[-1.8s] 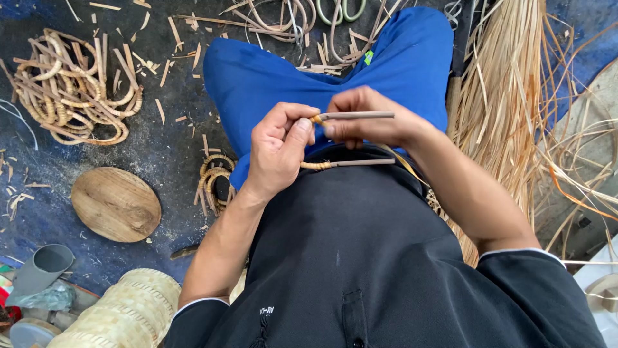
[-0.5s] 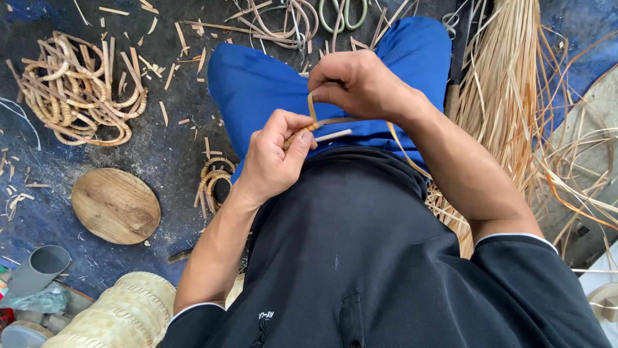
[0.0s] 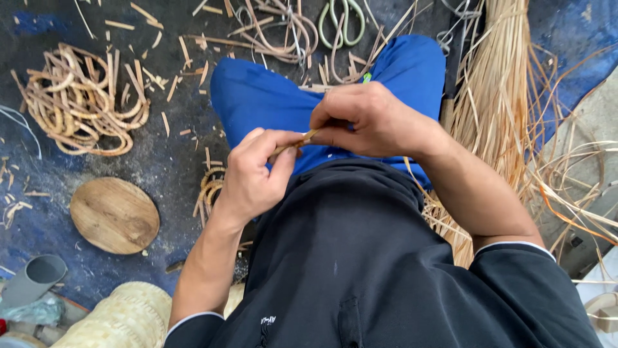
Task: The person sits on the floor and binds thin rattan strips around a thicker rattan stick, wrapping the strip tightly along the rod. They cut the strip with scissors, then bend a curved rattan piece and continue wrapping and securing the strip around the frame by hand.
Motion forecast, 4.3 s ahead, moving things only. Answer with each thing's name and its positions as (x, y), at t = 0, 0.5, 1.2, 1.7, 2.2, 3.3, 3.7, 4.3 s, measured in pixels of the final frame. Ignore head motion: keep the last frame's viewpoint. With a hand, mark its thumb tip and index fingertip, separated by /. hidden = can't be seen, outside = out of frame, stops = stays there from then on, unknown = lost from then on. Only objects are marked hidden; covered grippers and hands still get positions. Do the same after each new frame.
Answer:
wrapped U-shaped rattan handle: (297, 143) (284, 150) (284, 143) (280, 140) (277, 140) (289, 142) (288, 145) (319, 155)
long thin rattan strip: (408, 166) (375, 135) (357, 123) (350, 117) (348, 118) (361, 120) (417, 137) hidden
green-handled scissors: (341, 19) (341, 19) outside outside (382, 3) (362, 162) (384, 76) (419, 49)
left hand: (290, 147)/(297, 136) (281, 151)/(285, 143) (281, 145)/(285, 137) (278, 143)/(283, 136) (275, 141)/(279, 134) (288, 145)/(291, 138) (287, 148)/(292, 139) (311, 157)/(317, 146)
right hand: (317, 139)/(318, 126) (345, 54)/(350, 48) (345, 43)/(356, 29) (334, 25)/(342, 8) (386, 35)/(404, 18) (363, 187)/(378, 177) (386, 90)/(410, 87) (324, 138)/(325, 138)

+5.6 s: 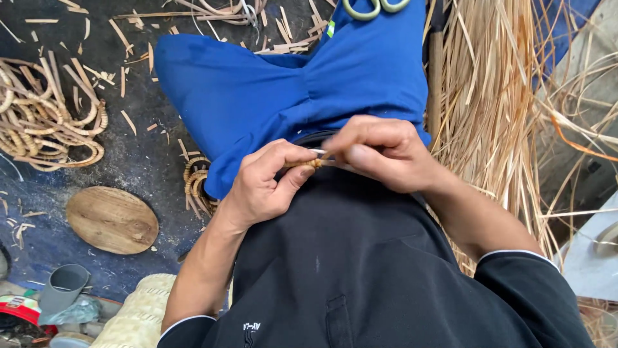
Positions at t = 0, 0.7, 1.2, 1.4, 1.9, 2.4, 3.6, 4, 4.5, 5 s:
wrapped U-shaped rattan handle: (314, 162) (321, 164) (324, 166) (326, 165) (325, 164) (323, 161) (319, 157) (322, 160) (329, 162) (323, 157)
left hand: (311, 167)/(311, 156) (318, 170)/(316, 158) (317, 170)/(317, 158) (320, 169)/(320, 156) (321, 167)/(321, 155) (320, 165)/(320, 152) (318, 160)/(319, 149) (322, 164)/(323, 152) (323, 166)/(323, 153) (321, 158)/(320, 146)
right hand: (352, 147)/(334, 141) (331, 162)/(326, 148) (347, 163)/(353, 160) (347, 164)/(349, 163) (343, 171)/(341, 162) (342, 170)/(341, 156) (344, 160)/(331, 141) (344, 141)/(341, 135) (335, 140)/(334, 146) (346, 163)/(334, 157)

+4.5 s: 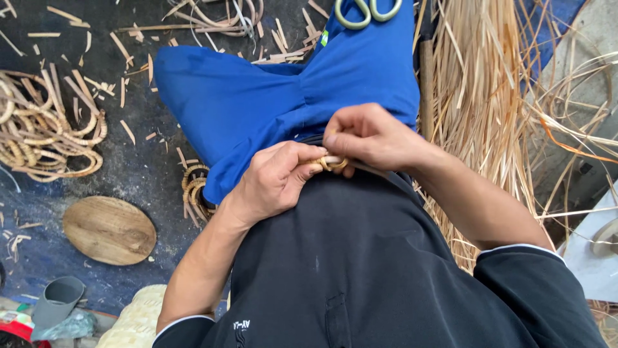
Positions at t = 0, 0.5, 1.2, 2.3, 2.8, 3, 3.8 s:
wrapped U-shaped rattan handle: (324, 162) (318, 157) (318, 154) (317, 144) (316, 141) (310, 145) (323, 158)
left hand: (319, 166)/(319, 153) (317, 159)/(315, 146) (318, 159)/(317, 144) (312, 148)/(312, 136) (316, 142)/(316, 132) (317, 143)/(322, 132) (328, 170)/(325, 151)
right hand: (330, 140)/(329, 146) (342, 162)/(329, 156) (329, 156)/(333, 150) (330, 149)/(323, 133) (328, 152)/(322, 141) (321, 155)/(317, 143) (332, 156)/(331, 157)

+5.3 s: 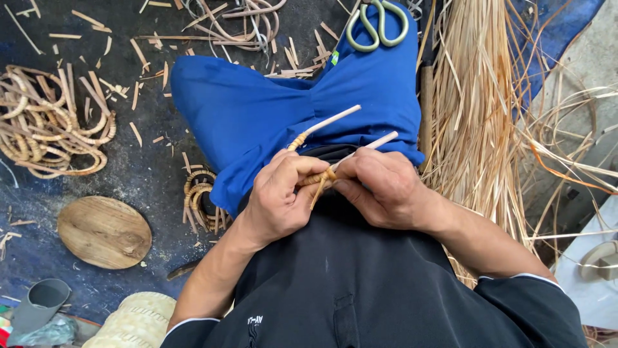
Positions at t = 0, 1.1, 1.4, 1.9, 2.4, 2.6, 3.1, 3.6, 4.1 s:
wrapped U-shaped rattan handle: (319, 174) (318, 147) (314, 149) (290, 217) (291, 223) (289, 219) (289, 219) (290, 233) (277, 227)
left hand: (325, 177)/(321, 167) (321, 168)/(319, 159) (314, 166)/(319, 152) (271, 217)/(266, 207) (281, 218)/(268, 207) (282, 216)/(272, 211) (287, 212)/(272, 202) (278, 209)/(271, 215) (261, 230)/(264, 206)
right hand: (334, 183)/(341, 176) (327, 164)/(326, 149) (329, 147)/(325, 146) (301, 205)/(290, 209) (290, 204)/(300, 203) (297, 219)/(310, 216) (296, 206)/(299, 202) (290, 228)/(297, 215) (290, 216)/(282, 205)

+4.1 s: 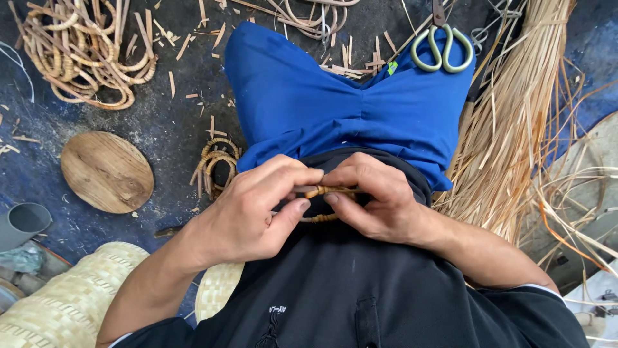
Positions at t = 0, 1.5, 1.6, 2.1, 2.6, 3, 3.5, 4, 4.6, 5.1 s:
wrapped U-shaped rattan handle: (319, 201) (335, 211) (341, 209) (349, 231) (341, 240) (345, 241) (364, 213) (348, 223) (237, 101) (250, 103)
green-handled scissors: (440, 37) (440, 37) (440, 37) (440, 37) (440, 37) (440, 37) (440, 37) (440, 37) (443, 25) (392, 95)
left hand: (303, 199)/(315, 175) (329, 189)/(330, 179) (334, 199)/(329, 187) (351, 253)/(323, 243) (346, 252)/(348, 208) (349, 255)/(353, 213) (355, 221)/(351, 200) (343, 250)/(336, 250) (247, 126)/(235, 97) (260, 123)/(244, 94)
right hand: (330, 194)/(328, 180) (348, 219)/(375, 199) (351, 216)/(376, 200) (362, 276)/(389, 260) (358, 251)/(331, 226) (360, 256)/(338, 232) (362, 216)/(373, 209) (356, 274)/(378, 260) (442, 46)/(465, 35) (386, 117)/(397, 76)

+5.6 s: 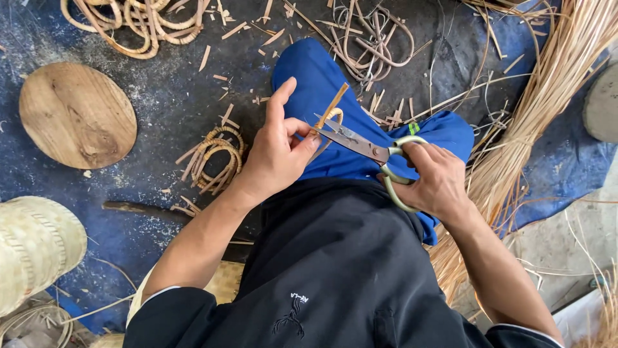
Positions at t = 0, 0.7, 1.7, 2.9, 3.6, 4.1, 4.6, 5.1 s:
wrapped U-shaped rattan handle: (330, 118) (272, 117) (214, 156) (206, 163) (206, 163) (206, 163) (206, 163) hidden
green-handled scissors: (380, 156) (406, 124) (406, 89) (414, 103) stops
bare U-shaped rattan stick: hidden hidden hidden (384, 67) (431, 66) (349, 145) (334, 147) (311, 130)
left hand: (316, 137)/(290, 81) (240, 124)/(244, 110) (193, 160)/(183, 149) (303, 148)/(283, 128) (316, 137)/(300, 119) (324, 127)/(327, 121) (316, 116)/(319, 107) (308, 118)/(307, 108)
right hand: (381, 173)/(400, 151) (396, 144)/(410, 144) (404, 102)/(407, 104) (391, 91)/(395, 84) (417, 98)/(423, 96) (357, 142)/(349, 144) (356, 138)/(346, 135) (434, 158)/(427, 155)

